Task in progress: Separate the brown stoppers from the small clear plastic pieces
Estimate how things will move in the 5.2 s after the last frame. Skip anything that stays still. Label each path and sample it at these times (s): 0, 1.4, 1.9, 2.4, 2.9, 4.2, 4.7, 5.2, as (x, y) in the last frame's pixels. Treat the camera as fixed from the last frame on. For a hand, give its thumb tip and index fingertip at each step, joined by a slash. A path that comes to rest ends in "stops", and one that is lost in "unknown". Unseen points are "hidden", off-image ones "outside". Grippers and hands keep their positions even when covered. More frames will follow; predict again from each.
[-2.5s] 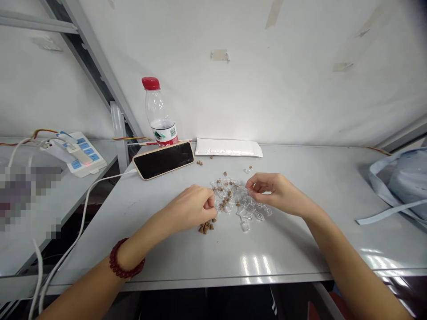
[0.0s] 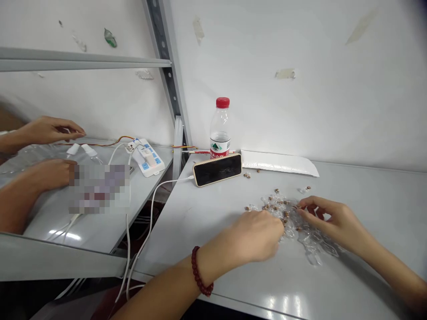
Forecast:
left hand: (274, 243)/(266, 247) (260, 236)/(264, 242) (261, 220)/(267, 224) (270, 224)/(272, 229) (282, 235)/(282, 238) (309, 249)/(293, 243) (278, 230)/(277, 237) (276, 248)/(269, 250)
right hand: (298, 209)/(299, 211) (308, 207)/(309, 210) (306, 232)/(299, 234) (320, 239)/(309, 239) (307, 235)/(296, 236) (309, 245)/(301, 247) (297, 229)/(289, 227) (307, 238)/(304, 238)

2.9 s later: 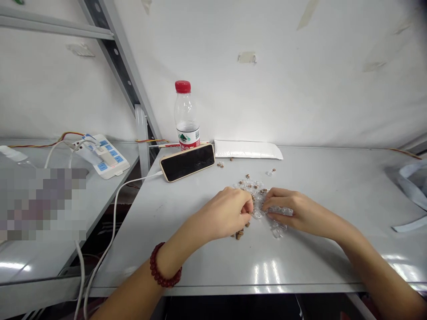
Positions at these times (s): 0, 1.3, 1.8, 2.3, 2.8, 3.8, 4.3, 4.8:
small clear vial: hidden hidden hidden hidden (273, 228) (269, 203) stops
left hand: (249, 217)/(249, 219) (271, 226)/(258, 222) (246, 213)/(245, 219) (245, 230)/(239, 233) (243, 226)/(243, 229) (270, 199)/(267, 208) (271, 203)/(265, 211) (269, 204)/(262, 213)
right hand: (272, 213)/(263, 215) (271, 221)/(265, 225) (262, 209)/(256, 209) (270, 215)/(268, 216) (275, 232)/(280, 235) (275, 209)/(274, 203) (276, 206)/(268, 205) (273, 206)/(264, 204)

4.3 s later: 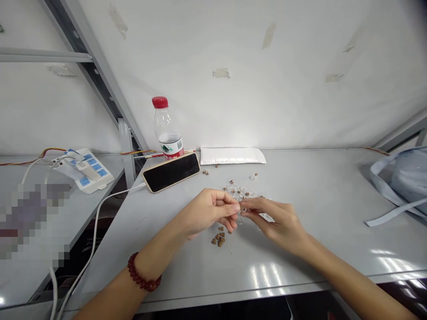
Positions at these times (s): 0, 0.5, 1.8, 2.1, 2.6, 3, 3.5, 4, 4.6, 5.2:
small clear vial: hidden hidden hidden (254, 209) (251, 204) (246, 211) (247, 212) (248, 211) (246, 211) (255, 194)
left hand: (244, 208)/(239, 216) (243, 209)/(237, 218) (225, 224)/(223, 235) (224, 225)/(222, 236) (226, 218)/(228, 224) (242, 211)/(246, 216) (246, 211)/(252, 217) (246, 211)/(253, 214) (234, 210)/(250, 211) (221, 239)/(222, 236)
right hand: (250, 210)/(241, 210) (248, 210)/(240, 209) (264, 203)/(260, 205) (259, 211)/(254, 209) (259, 206)/(250, 207) (249, 213)/(246, 216) (247, 214)/(246, 219) (249, 213)/(250, 221) (250, 214)/(250, 220) (263, 196)/(256, 199)

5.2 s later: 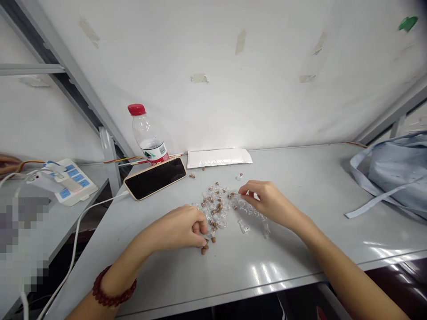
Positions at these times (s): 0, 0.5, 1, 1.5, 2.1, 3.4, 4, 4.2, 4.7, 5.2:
small clear vial: hidden hidden (235, 204) (235, 206) (232, 214) (230, 212) stops
small brown cork stopper: hidden hidden hidden (219, 218) (228, 218) (229, 220) hidden hidden hidden hidden
left hand: (203, 243)/(205, 240) (198, 243)/(200, 247) (197, 240)/(198, 246) (221, 219)/(216, 221) (228, 218)/(225, 223) (229, 220)/(227, 225) (231, 221)/(227, 219) (232, 220)/(227, 216) (230, 217)/(225, 222) (232, 219)/(225, 223)
right hand: (246, 196)/(240, 200) (246, 205)/(242, 207) (243, 206)/(236, 207) (243, 210)/(239, 209) (232, 216)/(233, 217) (232, 209)/(227, 215) (231, 208)/(233, 222) (231, 205)/(232, 221) (230, 204)/(228, 216) (230, 206)/(230, 219)

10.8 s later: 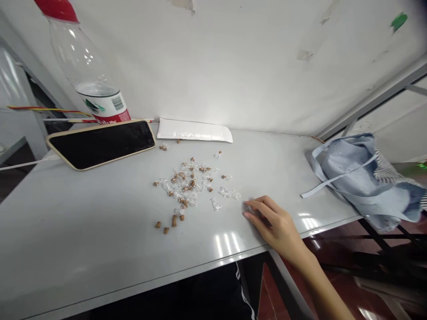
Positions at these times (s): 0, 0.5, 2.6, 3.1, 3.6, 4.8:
small clear vial: (248, 209) (247, 208) (253, 207) (253, 205) (251, 203) (197, 172)
right hand: (250, 213)/(244, 206) (248, 216)/(244, 206) (249, 211)/(249, 201) (250, 209)/(247, 202) (255, 207)/(251, 202) (197, 161)/(200, 173)

